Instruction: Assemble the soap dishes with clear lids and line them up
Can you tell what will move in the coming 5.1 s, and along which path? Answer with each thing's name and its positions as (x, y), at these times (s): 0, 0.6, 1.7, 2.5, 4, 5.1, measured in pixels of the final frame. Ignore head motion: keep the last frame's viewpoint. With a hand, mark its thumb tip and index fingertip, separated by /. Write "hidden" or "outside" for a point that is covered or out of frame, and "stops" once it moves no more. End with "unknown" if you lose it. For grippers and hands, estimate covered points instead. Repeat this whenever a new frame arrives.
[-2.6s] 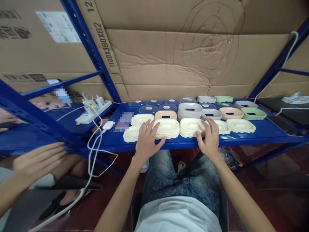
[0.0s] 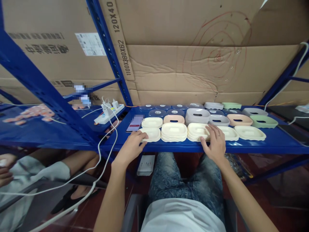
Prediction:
cream soap dish tray: (150, 134) (151, 130) (190, 136) (202, 140) (191, 148) hidden
grey slotted soap dish cover: (197, 114) (197, 114) (197, 114) (197, 114) (186, 136) (190, 141)
left hand: (146, 141)/(148, 141) (145, 134)/(148, 132) (182, 143)/(185, 143) (188, 116)/(187, 105) (186, 151)/(185, 134) (187, 139)/(183, 135)
right hand: (201, 137)/(205, 127) (201, 137)/(205, 127) (189, 149)/(199, 126) (205, 149)/(203, 129) (198, 149)/(192, 129) (197, 138)/(198, 125)

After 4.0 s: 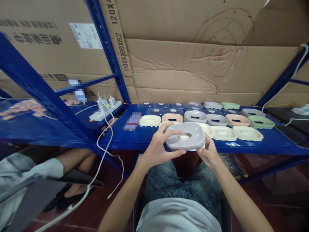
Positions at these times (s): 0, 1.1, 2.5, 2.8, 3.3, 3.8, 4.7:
grey slotted soap dish cover: (185, 136) (189, 140) (198, 133) (191, 140) (159, 143) (144, 134) (146, 131)
left hand: (185, 151)/(184, 134) (185, 138)/(181, 134) (185, 149)/(180, 123) (190, 155)/(187, 127) (157, 155)/(156, 137) (145, 142)/(142, 132) (149, 122)/(151, 115)
right hand: (196, 149)/(191, 128) (196, 137)/(197, 125) (210, 130)/(205, 126) (201, 134)/(196, 132) (187, 140)/(180, 140) (209, 132)/(198, 132) (182, 145)/(177, 140)

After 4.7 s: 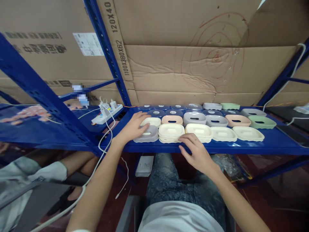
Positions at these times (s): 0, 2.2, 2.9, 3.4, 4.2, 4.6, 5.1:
cream soap dish tray: (198, 130) (211, 119) (195, 124) (202, 136) (210, 134) (199, 142) (198, 140)
pink slotted soap dish cover: (172, 119) (174, 119) (179, 103) (204, 129) (197, 125) (197, 131) (197, 131)
left hand: (149, 124)/(151, 117) (178, 122)/(175, 119) (174, 94)/(178, 103) (204, 125)/(199, 125) (195, 139)/(194, 121) (190, 144)/(198, 123) (198, 147)/(198, 122)
right hand: (181, 146)/(177, 142) (213, 133)/(212, 125) (202, 138)/(197, 131) (208, 139)/(205, 133) (209, 135)/(218, 128) (212, 127)/(202, 125) (206, 130)/(203, 129)

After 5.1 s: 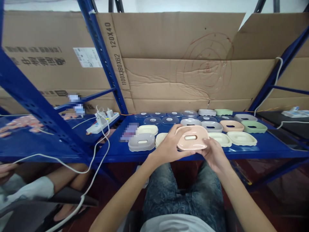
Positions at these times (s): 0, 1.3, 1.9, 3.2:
pink slotted soap dish cover: (192, 138) (140, 127) (141, 135) (143, 137)
left hand: (194, 154)/(193, 129) (131, 122)/(132, 118) (132, 130)/(134, 127) (147, 144)/(141, 128)
right hand: (201, 137)/(198, 135) (204, 143)/(195, 140) (199, 146)/(191, 142) (197, 147)/(191, 144)

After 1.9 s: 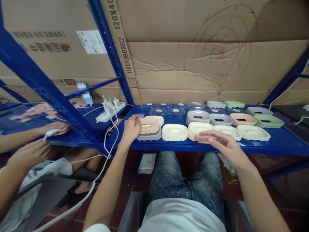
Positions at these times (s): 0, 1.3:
left hand: (139, 120)/(140, 117) (153, 134)/(147, 118)

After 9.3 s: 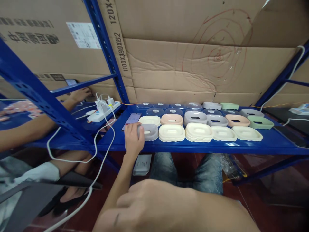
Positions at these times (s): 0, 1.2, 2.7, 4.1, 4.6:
cream soap dish tray: (199, 130) (199, 130) (204, 132) (203, 135) hidden
grey slotted soap dish cover: (195, 117) (195, 117) (196, 116) (204, 121) (205, 130)
left hand: (141, 127)/(143, 125) (153, 136)/(147, 125) (194, 123)/(197, 112) (199, 118)/(195, 114) (200, 130)/(200, 118)
right hand: outside (204, 136)/(199, 135) (211, 139)/(208, 138) (211, 137)/(208, 131) (214, 129)/(215, 122)

